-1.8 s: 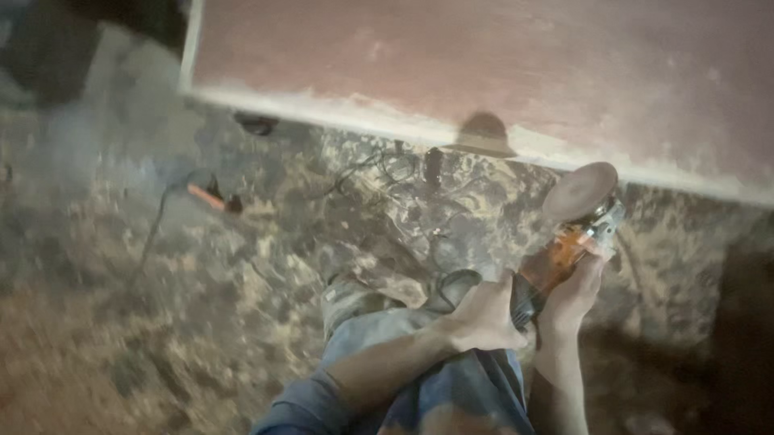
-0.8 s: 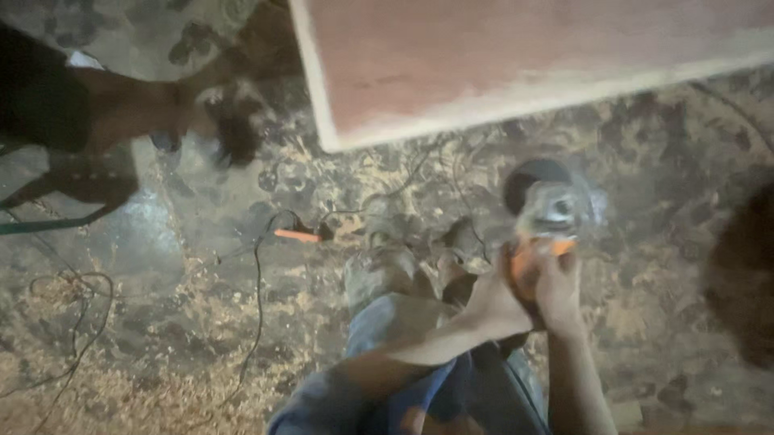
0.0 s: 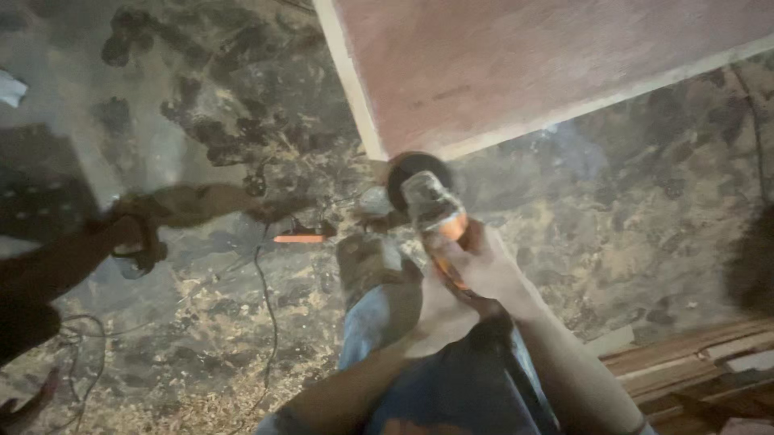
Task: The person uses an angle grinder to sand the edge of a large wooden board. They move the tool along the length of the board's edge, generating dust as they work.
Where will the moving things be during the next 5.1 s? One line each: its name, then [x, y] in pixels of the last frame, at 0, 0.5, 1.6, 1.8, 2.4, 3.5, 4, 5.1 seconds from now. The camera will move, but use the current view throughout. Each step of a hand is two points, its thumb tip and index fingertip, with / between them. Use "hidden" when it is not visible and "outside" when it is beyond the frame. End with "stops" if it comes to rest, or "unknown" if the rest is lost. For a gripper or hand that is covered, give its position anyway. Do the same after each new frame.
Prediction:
orange angle grinder: [445, 230] [563, 194] [454, 199] [436, 213] [531, 196] [581, 179] [640, 146] [525, 178]
left hand: [501, 300]/[468, 250] [586, 270]/[549, 194] [483, 278]/[440, 215] [471, 289]/[432, 220] [539, 272]/[513, 200] [609, 262]/[567, 194] [639, 227]/[604, 163] [548, 266]/[510, 188]
right hand: [439, 241]/[442, 242] [570, 195]/[561, 198] [452, 201]/[454, 205] [434, 216]/[435, 215] [538, 198]/[527, 211] [584, 175]/[568, 179] [656, 136]/[624, 144] [528, 171]/[509, 176]

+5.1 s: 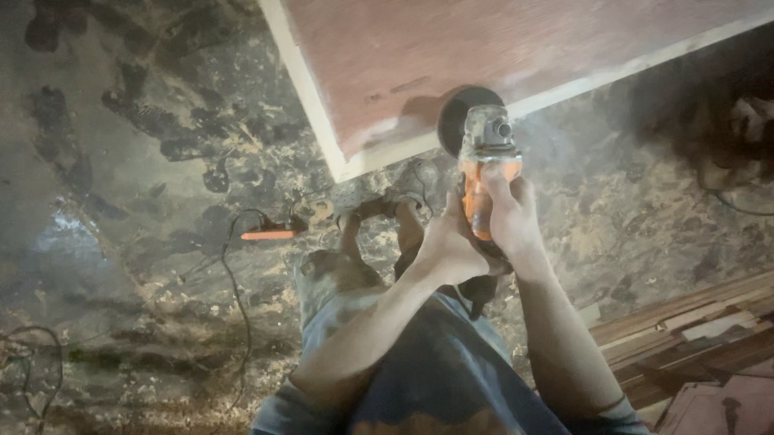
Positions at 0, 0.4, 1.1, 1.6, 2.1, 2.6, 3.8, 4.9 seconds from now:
orange angle grinder: [489, 175] [437, 195] [474, 201] [627, 144] [715, 111] hidden [537, 155] [477, 197]
left hand: [513, 267]/[475, 185] [467, 282]/[424, 207] [517, 269]/[479, 205] [655, 223]/[624, 182] [762, 174]/[720, 132] [695, 168]/[653, 108] [576, 238]/[517, 167] [534, 256]/[491, 201]
right hand: [492, 169]/[473, 173] [436, 193]/[441, 195] [474, 203]/[466, 198] [631, 140]/[608, 146] [710, 113]/[689, 121] [613, 123]/[597, 131] [535, 154]/[525, 166] [474, 197]/[467, 179]

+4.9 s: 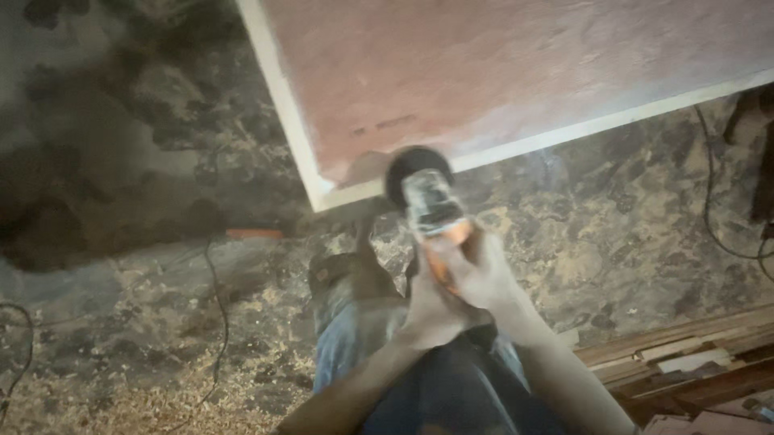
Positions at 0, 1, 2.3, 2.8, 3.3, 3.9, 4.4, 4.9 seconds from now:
orange angle grinder: [444, 237] [697, 164] [692, 149] [627, 165] [575, 176] [504, 196] [435, 218] [397, 243]
left hand: [494, 303]/[459, 240] [721, 248]/[685, 178] [715, 227]/[674, 165] [660, 253]/[611, 172] [602, 271]/[556, 189] [542, 288]/[498, 206] [473, 304]/[423, 219] [457, 305]/[426, 250]
right hand: [437, 239]/[435, 217] [708, 158]/[673, 162] [704, 144]/[669, 152] [629, 160]/[601, 169] [577, 174]/[555, 175] [504, 198]/[492, 191] [427, 220]/[429, 209] [386, 249]/[398, 216]

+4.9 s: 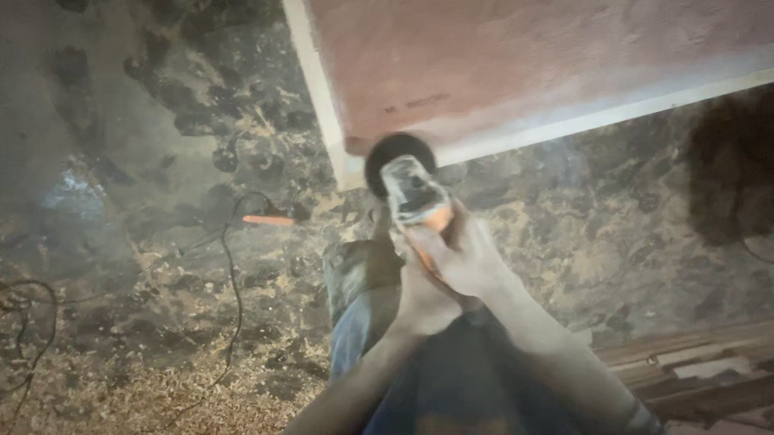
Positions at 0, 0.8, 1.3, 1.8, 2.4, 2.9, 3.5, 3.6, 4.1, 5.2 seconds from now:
orange angle grinder: [424, 222] [693, 165] [663, 158] [531, 189] [549, 202] [689, 168] outside outside [662, 156] [599, 186]
left hand: [485, 286]/[452, 232] [717, 252]/[675, 168] [673, 241]/[650, 168] [557, 270]/[526, 189] [580, 284]/[558, 220] [718, 257]/[688, 180] outside outside [697, 239]/[652, 160] [607, 277]/[581, 182]
right hand: [415, 227]/[427, 195] [699, 163]/[670, 170] [675, 154]/[654, 159] [530, 187]/[523, 173] [552, 203]/[538, 195] [699, 163]/[670, 166] outside outside [667, 155]/[644, 148] [597, 181]/[576, 183]

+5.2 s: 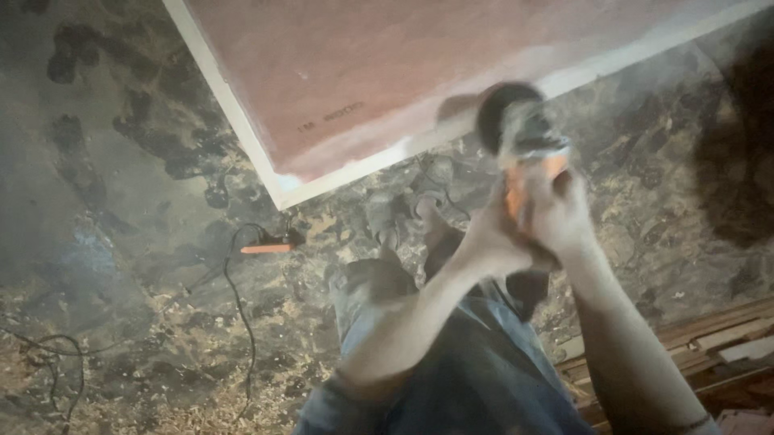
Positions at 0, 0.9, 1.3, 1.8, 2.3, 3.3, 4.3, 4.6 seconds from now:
orange angle grinder: [535, 169] [597, 146] [666, 110] [462, 176] [383, 215] outside outside [757, 54]
left hand: [555, 263]/[517, 169] [610, 234]/[604, 163] [640, 197]/[647, 116] [493, 265]/[465, 172] [450, 265]/[426, 229] outside outside outside/[737, 88]
right hand: [531, 165]/[518, 170] [603, 144]/[590, 147] [675, 100]/[644, 116] [454, 178]/[459, 164] [377, 234]/[408, 210] outside outside outside/[750, 40]

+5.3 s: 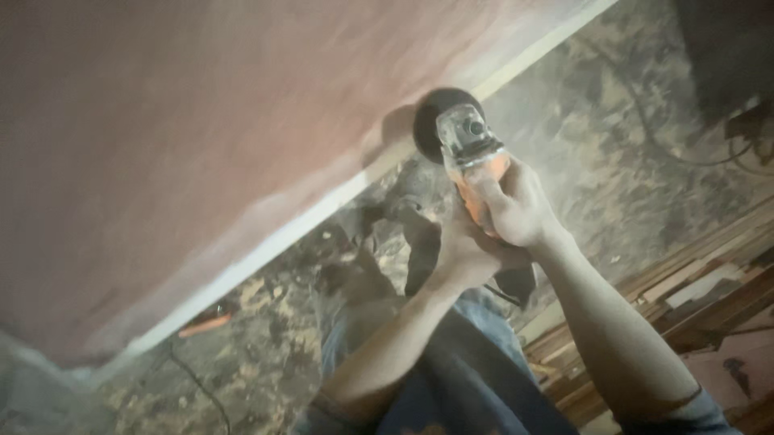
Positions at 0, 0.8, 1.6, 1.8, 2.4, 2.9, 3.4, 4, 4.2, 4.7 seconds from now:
orange angle grinder: [480, 170] [665, 51] outside [674, 28] [552, 104] [470, 157] [474, 184] [599, 102] [639, 76] [712, 7]
left hand: [535, 248]/[499, 187] [717, 132]/[650, 74] [729, 84]/[677, 13] [709, 114]/[644, 39] [616, 180]/[554, 121] [533, 221]/[475, 168] [541, 235]/[486, 185] [673, 156]/[588, 108] [710, 133]/[620, 82] [745, 92]/[667, 24]
right hand: [475, 173]/[469, 169] [674, 38]/[646, 49] outside [686, 20]/[661, 32] [551, 98]/[530, 102] [464, 161]/[455, 148] [467, 188]/[463, 173] [597, 99]/[579, 95] [636, 72]/[615, 78] outside/[684, 18]

